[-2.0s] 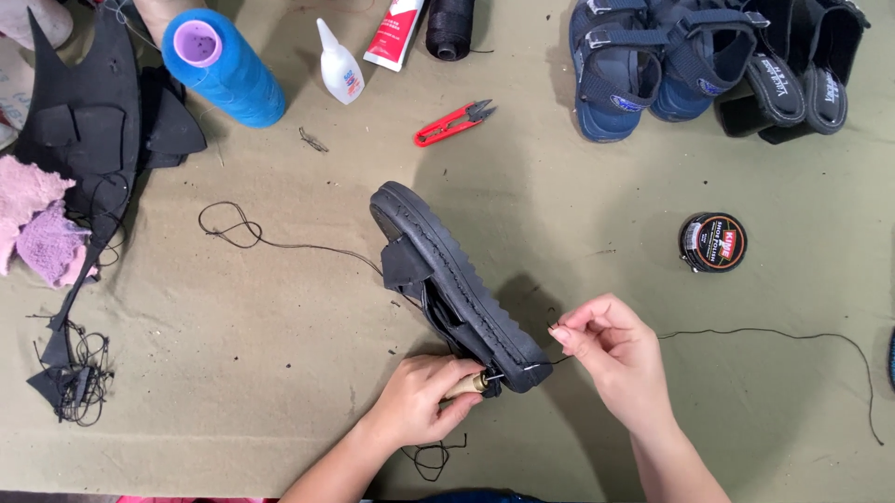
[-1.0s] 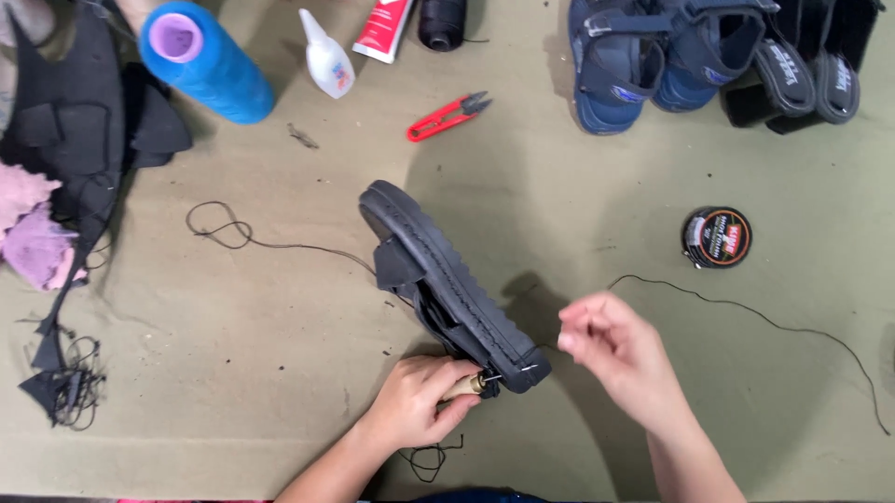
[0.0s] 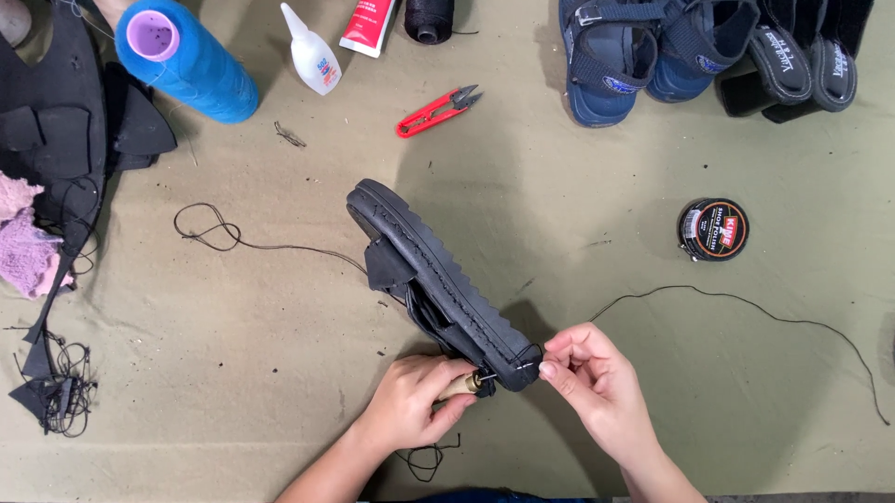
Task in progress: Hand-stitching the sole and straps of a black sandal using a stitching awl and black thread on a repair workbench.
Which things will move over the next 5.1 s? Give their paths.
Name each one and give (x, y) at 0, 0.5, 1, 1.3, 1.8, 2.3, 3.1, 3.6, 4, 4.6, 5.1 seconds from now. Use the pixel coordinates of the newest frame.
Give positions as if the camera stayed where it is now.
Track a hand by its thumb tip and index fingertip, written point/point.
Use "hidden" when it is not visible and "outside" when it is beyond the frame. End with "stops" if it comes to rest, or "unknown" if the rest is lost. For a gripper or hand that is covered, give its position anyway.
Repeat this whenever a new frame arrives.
black strappy sandal: (441, 289) (438, 281) (436, 259) (440, 259) (450, 260) (462, 263) (453, 259) (449, 260) (446, 260) (444, 261) (438, 262)
wooden-handled stitching awl: (466, 384) (477, 376) (496, 348) (498, 347) (494, 343) (494, 346) (493, 348) (488, 352) (487, 353) stops
long black stitching thread: (545, 356) (558, 333) (610, 308) (611, 312) (620, 309) (610, 317) stops
left hand: (472, 392)/(469, 371) (480, 387)/(481, 362) (501, 359)/(497, 333) (502, 363)/(496, 331) (497, 364)/(485, 326) (498, 364)/(491, 330) (498, 366)/(483, 331) (492, 372)/(478, 337) (492, 374)/(477, 339) (485, 375)/(475, 342) (486, 374)/(469, 342)
right hand: (544, 366)/(547, 355) (543, 369)/(547, 349) (519, 328)/(552, 294) (524, 324)/(556, 293) (530, 324)/(559, 292) (545, 326)/(567, 292) (534, 321)/(565, 288) (533, 321)/(559, 289) stops

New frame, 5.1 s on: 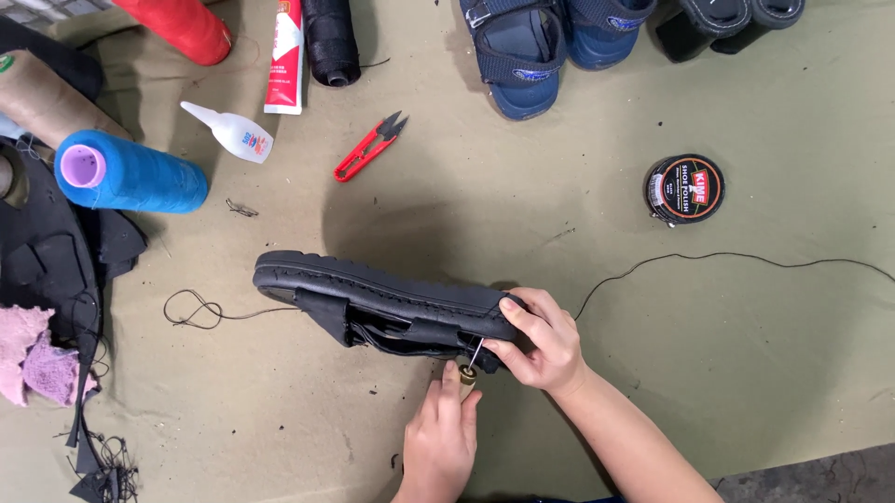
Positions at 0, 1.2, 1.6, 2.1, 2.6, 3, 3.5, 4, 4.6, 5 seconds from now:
black strappy sandal: (385, 303) (384, 308) (384, 305) (385, 307) (400, 304) (404, 303) (420, 319) (414, 328) (400, 350) (400, 350)
wooden-handled stitching awl: (467, 379) (467, 390) (464, 389) (463, 394) (456, 416) (448, 405) (426, 394) (334, 353) (281, 305) (283, 307)
long black stitching thread: (578, 314) (578, 314) (578, 314) (578, 314) (579, 299) (582, 299) (589, 312) (589, 312) (503, 329) (506, 333)
left hand: (476, 394)/(449, 366) (465, 406)/(470, 389) (467, 407)/(464, 379) (457, 403)/(467, 387) (444, 415)/(466, 404) (444, 421)/(450, 405) (420, 420)/(409, 400) (337, 371)/(327, 345) (295, 318)/(281, 298) (309, 327)/(289, 286)
right hand: (489, 339)/(506, 302) (491, 344)/(507, 308) (490, 342)/(506, 306) (489, 343)/(505, 306) (498, 323)/(508, 288) (503, 325)/(507, 298) (510, 331)/(504, 322) (488, 351)/(489, 341) (501, 341)/(513, 350) (500, 342)/(513, 351)

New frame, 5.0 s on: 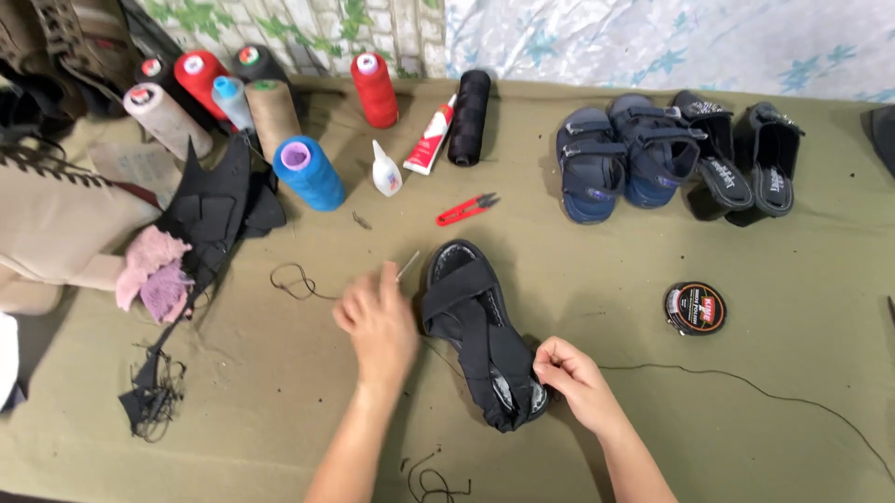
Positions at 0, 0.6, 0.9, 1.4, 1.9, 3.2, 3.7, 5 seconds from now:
wooden-handled stitching awl: (392, 284) (392, 309) stops
long black stitching thread: (538, 367) (545, 349) (540, 351) (551, 360) (542, 375) (546, 373) (541, 364) (536, 369)
left hand: (396, 309)/(400, 271) (506, 381)/(526, 362) (505, 367)/(519, 350) (507, 369)/(514, 371) (511, 376)/(507, 379) (512, 367)/(511, 368) (513, 363)/(513, 365) (520, 361)/(522, 358)
right hand: (537, 365)/(545, 376) (547, 354)/(549, 359) (554, 359)/(540, 359) (561, 354)/(553, 371) (545, 373)/(552, 384) (545, 377)/(553, 380) (547, 370)/(542, 369) (541, 372)/(539, 368)

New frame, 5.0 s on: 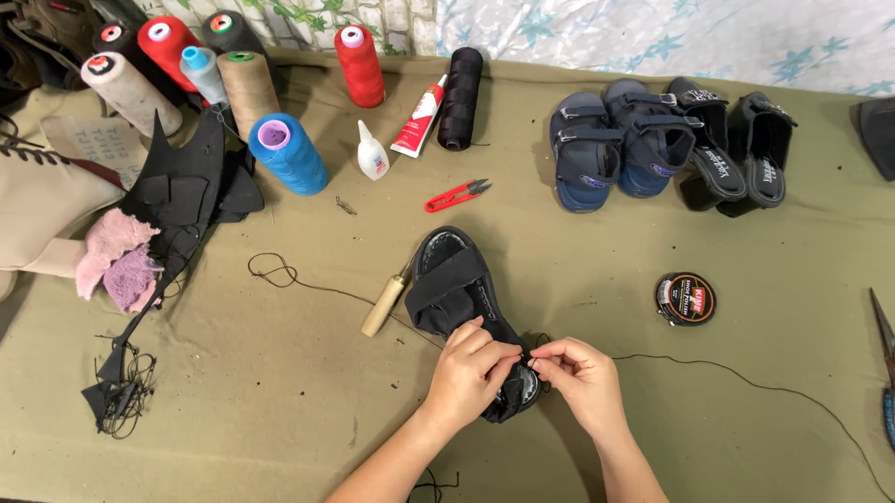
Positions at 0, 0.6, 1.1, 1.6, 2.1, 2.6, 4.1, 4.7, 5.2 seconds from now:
long black stitching thread: (529, 361) (526, 365) (525, 361) (523, 363) (532, 362) (543, 360) (518, 367) (549, 362) (550, 360)
right hand: (534, 364)/(532, 360) (526, 366)/(535, 371) (529, 365)/(527, 367) (527, 368)/(523, 365) (540, 363)/(541, 371) (549, 363)/(551, 368) (555, 372)/(558, 374) (558, 375)/(562, 386) (572, 358)/(577, 373)

